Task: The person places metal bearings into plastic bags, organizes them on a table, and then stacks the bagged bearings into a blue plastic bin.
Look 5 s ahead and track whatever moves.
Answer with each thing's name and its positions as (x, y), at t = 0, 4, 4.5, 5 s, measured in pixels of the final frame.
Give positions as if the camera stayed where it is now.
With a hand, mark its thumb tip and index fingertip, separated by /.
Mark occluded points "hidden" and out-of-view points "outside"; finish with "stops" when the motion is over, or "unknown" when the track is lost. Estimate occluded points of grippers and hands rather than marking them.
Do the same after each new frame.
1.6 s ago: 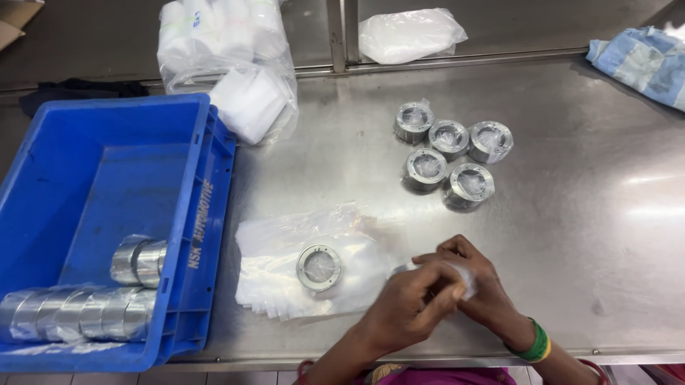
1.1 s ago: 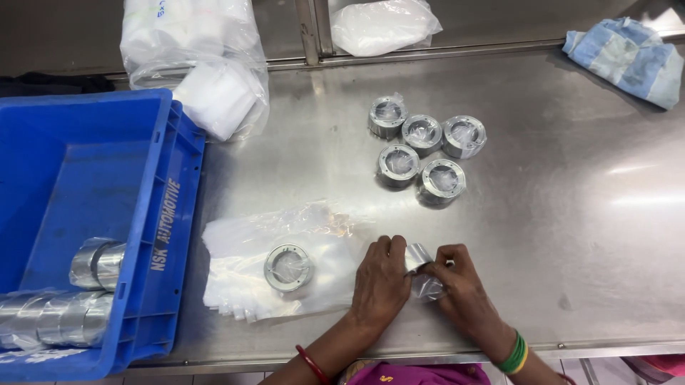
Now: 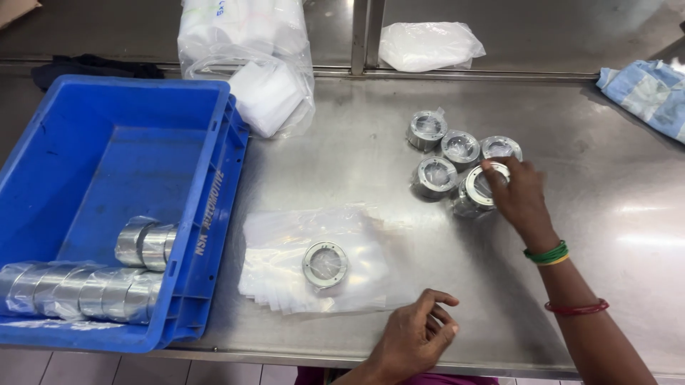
bagged metal bearing: (500, 152) (500, 152) (481, 156) (474, 170)
right hand: (482, 174)/(499, 158) (435, 159)/(450, 130) (402, 187)/(415, 144) (409, 198)/(406, 161)

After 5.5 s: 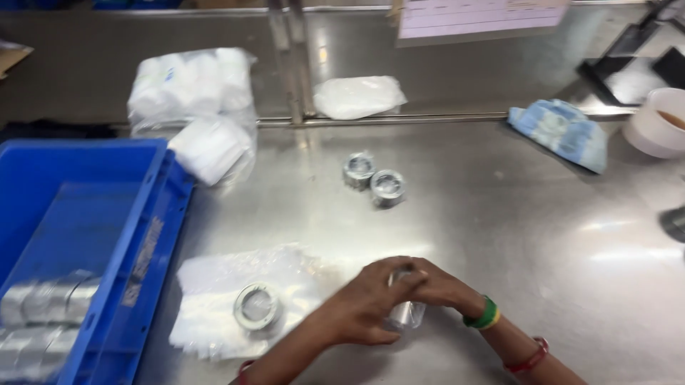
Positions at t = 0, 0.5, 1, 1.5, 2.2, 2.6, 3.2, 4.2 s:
bagged metal bearing: (405, 287) (387, 275) outside outside outside (11, 310) stops
bagged metal bearing: (405, 312) (394, 304) (30, 222) (25, 311) (19, 316) stops
bagged metal bearing: (387, 187) (387, 187) (387, 187) (395, 189) (417, 180) (356, 146) outside outside
left hand: (397, 331)/(416, 269) (396, 299)/(376, 266) (48, 210)/outside (17, 295)/outside outside/(4, 286) (2, 258)/(7, 274) outside outside
right hand: (394, 304)/(385, 282) (414, 295)/(394, 260) (439, 231)/(436, 220) (400, 201)/(407, 159) (415, 186)/(431, 166) (379, 134)/(367, 134) outside outside

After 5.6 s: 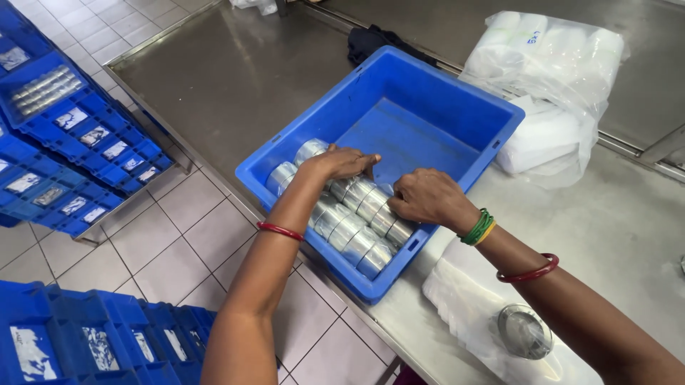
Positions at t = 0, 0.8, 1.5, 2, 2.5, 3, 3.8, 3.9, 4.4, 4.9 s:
bagged metal bearing: hidden outside (680, 252) stops
bagged metal bearing: (524, 332) (524, 332) (524, 332) (524, 332) (524, 332) (531, 283) (611, 308) (635, 312) outside outside
stack of clear plastic bags: (498, 321) (498, 321) (498, 321) (498, 321) (498, 321) (498, 321) (511, 296) (512, 298) (512, 305) (530, 307)
left hand: (379, 158)/(372, 177) (371, 151)/(368, 145) outside/(578, 374) (558, 380)/(550, 373) outside outside (495, 242)/(455, 202) (498, 244)/(456, 202) (488, 240)/(468, 200) (496, 238)/(484, 204)
right hand: (397, 198)/(413, 206) outside outside outside (539, 354)/(526, 284) (522, 316)/(519, 268) (602, 317)/(595, 276) (635, 320)/(622, 279) outside (594, 378)/(627, 344)

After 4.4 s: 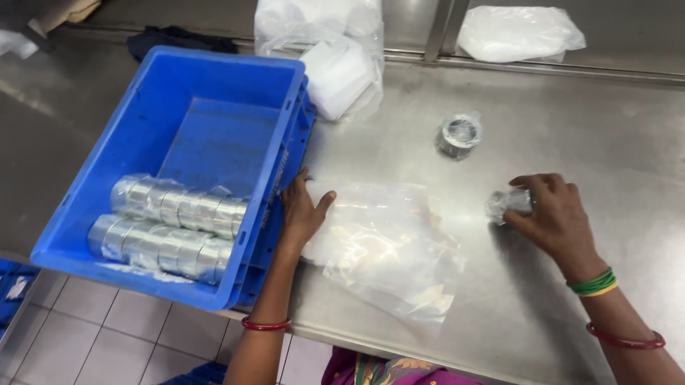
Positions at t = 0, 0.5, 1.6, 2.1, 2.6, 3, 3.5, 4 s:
bagged metal bearing: (512, 205) (528, 202) (528, 202) (516, 202) (380, 162) (318, 175) (328, 187) (324, 184)
stack of clear plastic bags: (377, 241) (378, 238) (372, 230) (377, 226) stops
left hand: (335, 195)/(303, 167) (340, 190)/(319, 164) (383, 220)/(372, 188) (401, 241)/(377, 196) (409, 238)/(381, 186) (407, 236)/(382, 189) (409, 236)/(383, 186) (407, 247)/(403, 224)
right hand: (509, 214)/(519, 182) (441, 269)/(456, 226) (413, 218)/(409, 207) (496, 230)/(510, 181) (377, 186)/(371, 145) (334, 185)/(311, 191) (354, 199)/(312, 199) (356, 199)/(314, 178)

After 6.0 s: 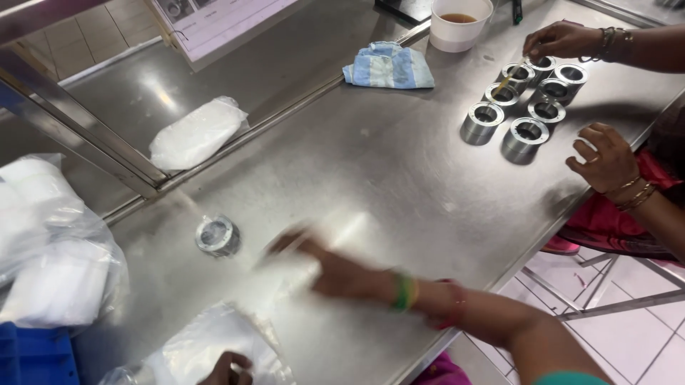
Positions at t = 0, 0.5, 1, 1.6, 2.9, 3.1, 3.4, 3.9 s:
metal bearing: (483, 121) (476, 116) (447, 127) (260, 355) (283, 270) (285, 274) (300, 285) (247, 206)
clear plastic bag: hidden hidden hidden (248, 338) (299, 276) (290, 275) (304, 283) (249, 207)
right hand: (385, 193)/(400, 168) (447, 128)/(486, 114) (425, 128)/(462, 104) (295, 345)/(283, 286) (323, 270)/(307, 268) (314, 290)/(304, 253) (299, 264)/(307, 233) (342, 181)/(347, 165)

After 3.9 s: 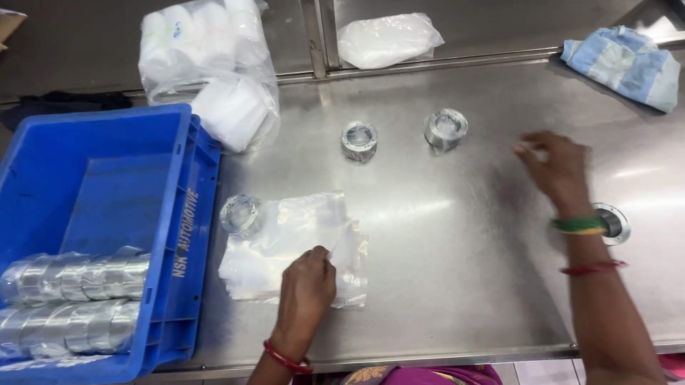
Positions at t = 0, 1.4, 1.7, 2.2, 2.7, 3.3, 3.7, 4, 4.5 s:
metal bearing: (608, 225) (345, 229) (380, 218) (423, 227) (442, 216) (489, 145) stops
metal bearing: hidden (614, 212) (614, 212) (614, 212) (614, 212) (614, 212) (556, 229) (491, 255) (448, 254)
clear plastic bag: (337, 255) (324, 236) (363, 225) (440, 240) (440, 219) (490, 145) stops
clear plastic bag: hidden hidden hidden hidden hidden (376, 239) (397, 227) stops
left hand: (330, 262)/(326, 258) (333, 235)/(327, 243) (374, 206)/(370, 215) (409, 245)/(404, 218) (438, 264)/(415, 233) (384, 264)/(384, 262) (430, 267)/(422, 255) (434, 257)/(426, 264) (424, 241)/(413, 250)
right hand: (513, 155)/(526, 141) (343, 224)/(359, 211) (378, 261)/(378, 203) (440, 241)/(429, 238) (426, 234)/(445, 203) (520, 162)/(538, 149) (527, 244)/(557, 212) (478, 270)/(487, 234) (436, 256)/(456, 240)

